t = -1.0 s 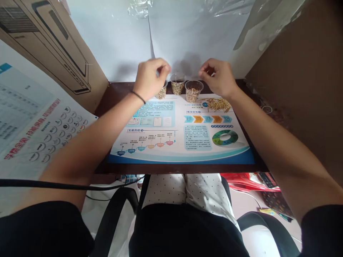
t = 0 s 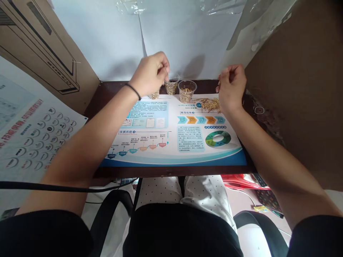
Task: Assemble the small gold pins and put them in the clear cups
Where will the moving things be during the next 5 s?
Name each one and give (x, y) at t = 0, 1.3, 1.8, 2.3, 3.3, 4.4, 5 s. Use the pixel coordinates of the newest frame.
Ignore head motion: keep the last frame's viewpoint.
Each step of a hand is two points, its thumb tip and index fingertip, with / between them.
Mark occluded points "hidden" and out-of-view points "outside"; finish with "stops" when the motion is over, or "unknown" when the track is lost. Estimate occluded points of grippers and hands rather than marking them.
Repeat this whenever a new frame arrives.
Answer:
small gold pin: (219, 77) (176, 106) (176, 106) (176, 107) (172, 110) stops
left hand: (167, 73)/(170, 75) (166, 95)/(168, 111) unknown
right hand: (224, 66)/(216, 70) (172, 105)/(176, 111) (175, 109)/(179, 115) (175, 107)/(179, 111) (171, 108)/(178, 119) (169, 110)/(177, 120) (167, 110)/(175, 120)

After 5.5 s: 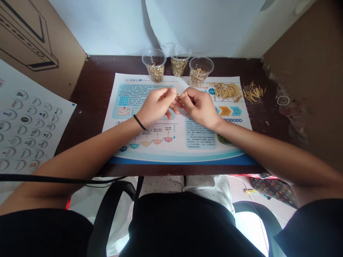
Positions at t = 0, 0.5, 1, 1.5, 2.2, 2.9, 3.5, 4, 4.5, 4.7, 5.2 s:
small gold pin: (180, 96) (180, 97) (181, 97) (181, 98) (180, 98) (179, 98) (179, 97) (179, 96) (182, 96) (182, 99) (184, 104)
left hand: (180, 88)/(176, 102) (180, 94)/(175, 104) (182, 96)/(177, 106) (177, 96)/(176, 104) (178, 97)/(177, 106) (178, 96)/(176, 106) (177, 95)/(176, 103) (178, 93)/(176, 100) (178, 96)/(179, 101) (177, 100)/(179, 102) (182, 107)/(181, 109)
right hand: (178, 93)/(183, 106) (180, 95)/(185, 107) (180, 96)/(185, 109) (181, 95)/(185, 107) (180, 95)/(184, 106) (181, 99)/(183, 110) (180, 94)/(181, 107) (180, 95)/(184, 107) (181, 98)/(187, 107) (183, 101)/(191, 109) (177, 97)/(186, 103)

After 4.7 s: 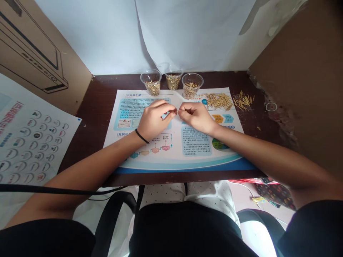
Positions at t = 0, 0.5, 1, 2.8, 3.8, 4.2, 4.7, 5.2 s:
small gold pin: (177, 111) (179, 115) (182, 118) (178, 110) (178, 113) (179, 111) (182, 104) (182, 105)
left hand: (173, 112)/(175, 114) (179, 117)/(178, 119) (181, 119)/(178, 121) (159, 70)/(159, 78) (152, 83)/(154, 82) (160, 71)/(162, 75) (173, 107)/(178, 107) (175, 102)/(171, 116)
right hand: (178, 112)/(186, 120) (173, 110)/(182, 115) (171, 117)/(179, 114) (179, 113)/(182, 116) (177, 116)/(181, 118) (179, 113)/(182, 116) (180, 105)/(188, 116) (181, 107)/(185, 113)

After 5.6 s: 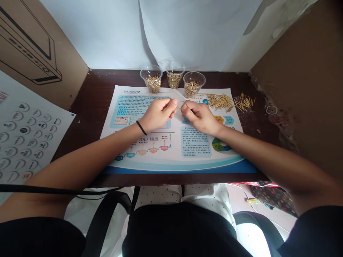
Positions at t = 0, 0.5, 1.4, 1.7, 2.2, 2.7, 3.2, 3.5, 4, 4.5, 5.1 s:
small gold pin: (182, 104) (183, 104) (183, 104) (182, 104) (182, 105) (182, 105) (182, 105) (180, 107) (178, 110) (181, 109) (182, 105)
left hand: (178, 100)/(172, 116) (179, 100)/(172, 115) (180, 100)/(173, 115) (180, 101)/(173, 116) (179, 100)/(173, 115) (179, 101)/(173, 116) (177, 104)/(171, 117) (178, 106)/(170, 119) (178, 103)/(175, 116) (175, 108)/(173, 116) (177, 104)/(176, 114)
right hand: (181, 106)/(188, 117) (181, 108)/(189, 117) (181, 108)/(187, 117) (181, 108)/(189, 117) (181, 107)/(189, 117) (181, 108)/(187, 117) (181, 110)/(189, 118) (182, 111)/(189, 119) (180, 109)/(186, 118) (181, 110)/(189, 118) (182, 102)/(184, 110)

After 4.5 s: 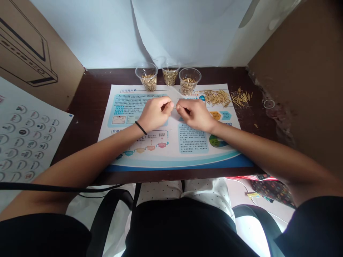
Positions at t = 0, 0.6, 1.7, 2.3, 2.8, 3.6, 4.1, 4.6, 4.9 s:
small gold pin: hidden hidden hidden hidden hidden (209, 79) (183, 113) (182, 113) (182, 110)
tiny gold pin insert: hidden hidden hidden hidden hidden (180, 67) (178, 113) stops
left hand: (171, 105)/(170, 114) (172, 101)/(172, 112) (179, 108)/(177, 115) (174, 95)/(175, 104) (167, 72)/(172, 69) (179, 61)/(181, 66) (177, 110)/(176, 113) (177, 106)/(172, 113) (174, 103)/(171, 115)
right hand: (177, 107)/(185, 115) (177, 99)/(180, 108) (195, 67)/(198, 74) (184, 80)/(184, 77) unknown

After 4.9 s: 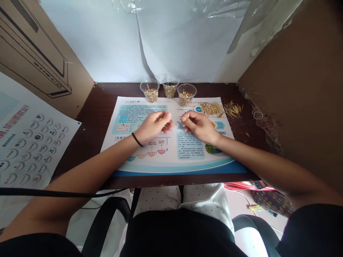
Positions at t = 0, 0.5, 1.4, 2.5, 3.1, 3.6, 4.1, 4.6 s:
small gold pin: (181, 119) (179, 118) (178, 119) (177, 121) stops
left hand: (174, 113)/(171, 123) (174, 118)/(174, 121) (175, 118)/(175, 122) (175, 118)/(172, 129) (174, 119)/(171, 130) (174, 120)/(171, 131) (173, 115)/(171, 126) (174, 113)/(172, 124)
right hand: (181, 118)/(185, 124) (178, 115)/(184, 123) (177, 120)/(180, 124) (177, 120)/(185, 129) (177, 122)/(186, 130) (175, 124)/(185, 131) (176, 119)/(177, 125) (174, 119)/(180, 129)

